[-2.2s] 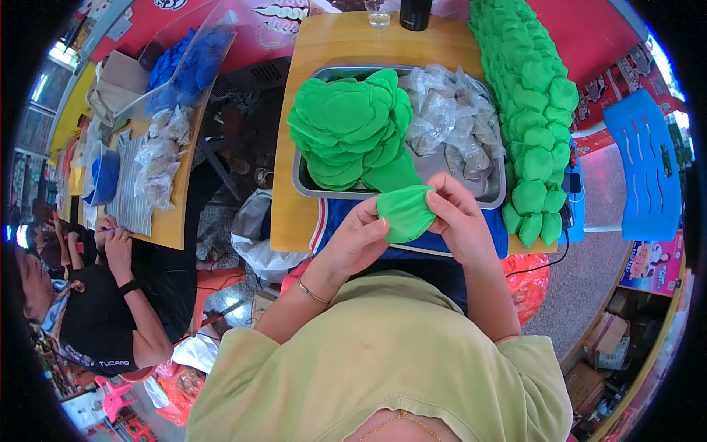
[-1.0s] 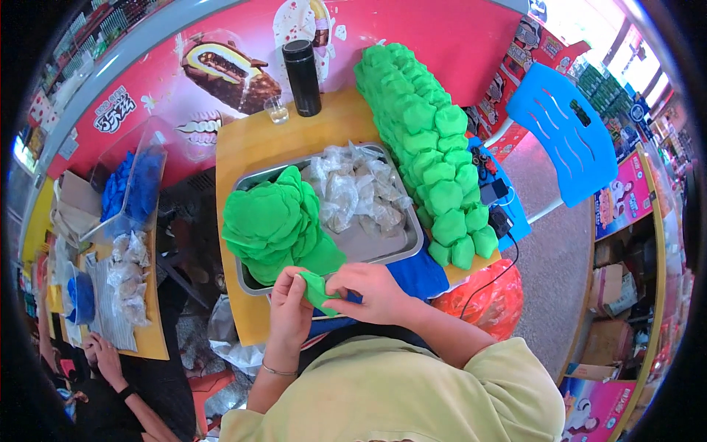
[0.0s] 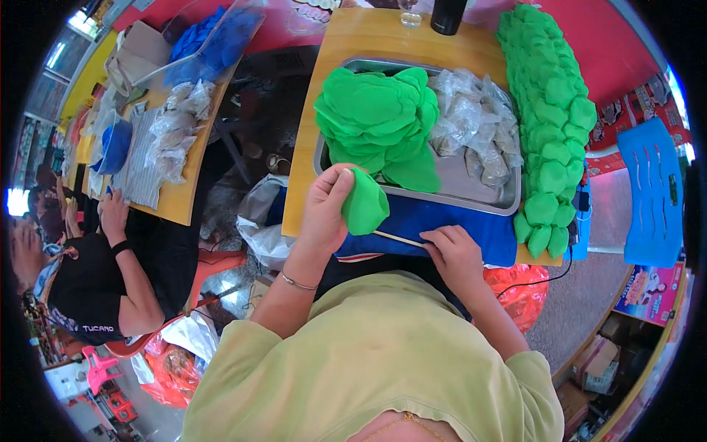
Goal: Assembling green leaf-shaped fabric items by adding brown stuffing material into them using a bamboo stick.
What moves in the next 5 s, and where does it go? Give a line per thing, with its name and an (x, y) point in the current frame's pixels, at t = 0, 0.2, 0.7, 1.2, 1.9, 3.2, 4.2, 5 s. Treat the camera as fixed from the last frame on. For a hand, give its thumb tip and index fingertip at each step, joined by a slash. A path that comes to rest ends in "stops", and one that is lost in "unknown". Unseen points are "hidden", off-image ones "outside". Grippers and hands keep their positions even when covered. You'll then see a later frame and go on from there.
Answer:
green leaf-shaped fabric pouch: (366, 203) (361, 201) (367, 205) (393, 218) (400, 219) (408, 214) (434, 210) (415, 222)
bamboo stick: (411, 242) (409, 242) (425, 232) (424, 230) (427, 233) (432, 237) (434, 242) (441, 236)
left hand: (348, 168)/(361, 169) (344, 167)/(358, 168) (357, 175)/(369, 167) (406, 206)/(411, 192) (412, 210)/(418, 189) (401, 184)/(425, 168) (410, 203)/(415, 194) (413, 214)/(422, 200)
right hand: (432, 245)/(432, 232) (430, 248)/(430, 237) (455, 244)/(455, 236) (435, 237)/(434, 223) (435, 238)/(435, 229) (438, 238)/(434, 229) (440, 240)/(439, 233) (445, 238)/(444, 233)

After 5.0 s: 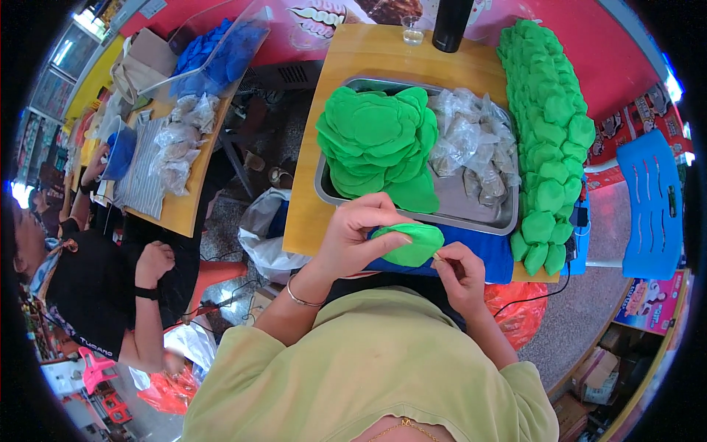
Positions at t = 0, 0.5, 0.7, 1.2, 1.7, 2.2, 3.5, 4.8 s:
green leaf-shaped fabric pouch: (411, 244) (414, 247) (414, 234) (392, 233) (370, 234) (364, 239) (361, 214) (357, 216)
bamboo stick: (436, 256) (437, 264) (438, 257) (427, 254) (410, 249) (423, 271) (476, 249) (459, 254)
left hand: (409, 237)/(418, 224) (406, 237)/(417, 227) (408, 226)/(421, 216) (373, 217)/(393, 213) (358, 219)/(374, 212) (331, 209)/(362, 207) (343, 220)/(364, 197) (346, 219)/(359, 209)
right hand: (440, 258)/(440, 253) (440, 270)/(438, 261) (441, 261)/(439, 251) (433, 258)/(431, 252) (424, 255)/(421, 244) (432, 280)/(429, 272) (475, 250)/(470, 241) (469, 255)/(466, 239)

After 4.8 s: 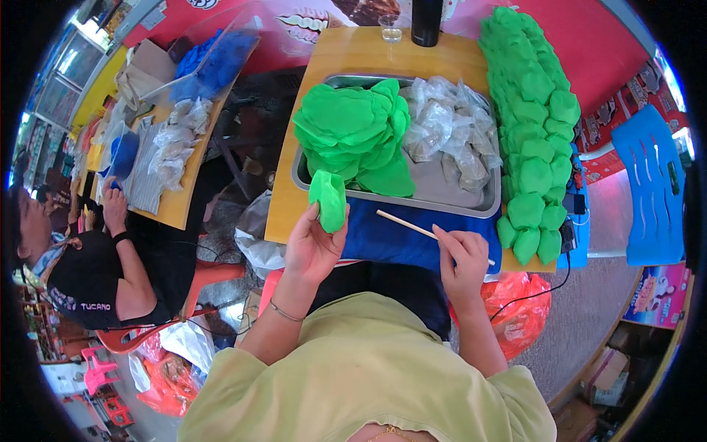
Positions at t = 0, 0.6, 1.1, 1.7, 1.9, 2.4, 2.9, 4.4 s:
green leaf-shaped fabric pouch: (328, 200) (322, 208) (351, 238) (369, 244) (363, 223) (362, 196) (364, 237) (364, 236)
clear plastic bag of brown stuffing: (471, 169) (471, 169) (471, 169) (471, 169) (471, 169) (466, 172) (420, 184) (421, 191)
left hand: (317, 203)/(329, 193) (308, 209)/(323, 198) (333, 236)/(349, 219) (357, 233)/(371, 217) (355, 211)/(366, 203) (357, 189)/(365, 177) (379, 201)/(391, 187) (381, 205)/(391, 205)
right hand: (450, 242)/(444, 224) (444, 237)/(444, 226) (464, 244)/(465, 236) (471, 234)/(473, 222) (477, 210)/(484, 194) (477, 162)/(482, 154) (446, 155)/(439, 151) (433, 138)/(422, 117)

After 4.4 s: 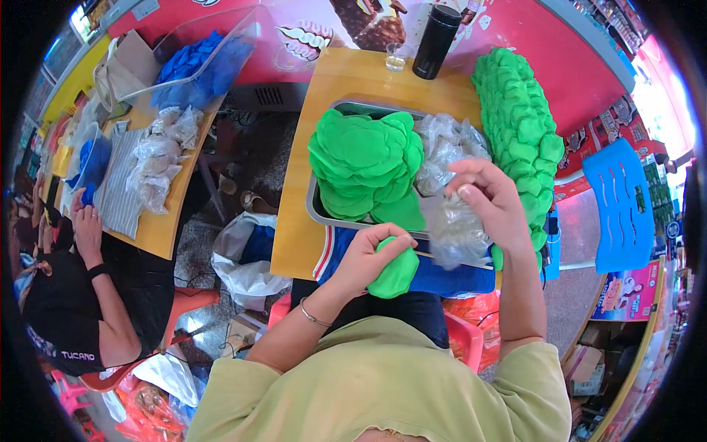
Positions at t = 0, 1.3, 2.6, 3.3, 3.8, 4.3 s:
green leaf-shaped fabric pouch: (393, 270) (383, 267) (390, 287) (375, 297) (389, 256) (394, 256)
clear plastic bag of brown stuffing: (456, 230) (477, 225) (427, 226) (416, 239) (441, 223) (437, 217)
left hand: (411, 240)/(418, 240) (407, 250)/(407, 224) (407, 244)/(416, 223) (400, 238)/(401, 234) (407, 208)/(417, 213) (407, 209)/(409, 219)
right hand: (468, 183)/(460, 163) (496, 193)/(495, 185) (448, 185)/(452, 182) (456, 204)/(460, 200) (467, 185)/(464, 192) (463, 183)/(457, 178)

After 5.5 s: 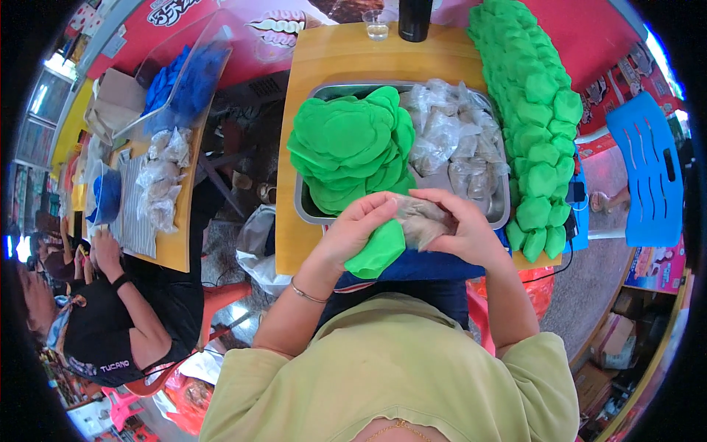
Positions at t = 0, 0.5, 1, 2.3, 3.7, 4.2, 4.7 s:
green leaf-shaped fabric pouch: (377, 250) (373, 210) (380, 219) (395, 225) (397, 215) (394, 221) (391, 230)
clear plastic bag of brown stuffing: (421, 221) (431, 235) (417, 244) (427, 236) (429, 232) (420, 218) hidden
left hand: (394, 196)/(411, 200) (351, 163)/(375, 169) (370, 183)/(379, 183) (402, 235)/(394, 223) (413, 238)/(405, 234) (411, 239)/(405, 235) (404, 229)/(403, 215)
right hand: (426, 246)/(421, 184) (435, 238)/(436, 207) (425, 248)/(417, 223) (424, 235)/(423, 218) (422, 228)/(425, 216) (422, 226)/(419, 218) (414, 235)/(416, 227)

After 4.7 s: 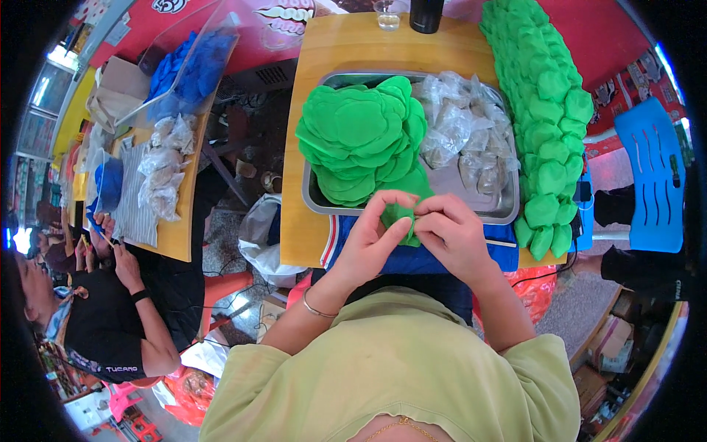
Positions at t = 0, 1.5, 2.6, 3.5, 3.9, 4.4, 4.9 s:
green leaf-shaped fabric pouch: (402, 222) (425, 203) (436, 199) (446, 204) (445, 204) (456, 204) (450, 210)
clear plastic bag of brown stuffing: hidden (441, 197) (456, 203) (467, 200) (465, 202) (473, 197) (481, 192)
left hand: (415, 221)/(414, 207) (429, 208)/(432, 197) (436, 212)/(434, 201) (448, 204)/(446, 196) (443, 206)/(438, 197) (450, 199)/(449, 192) (456, 186)/(453, 182)
right hand: (425, 227)/(427, 219) (459, 203)/(457, 196) (465, 205)/(462, 196) (471, 201)/(470, 197) (469, 208)/(466, 188) (479, 197)/(473, 189) (478, 196)/(472, 184)

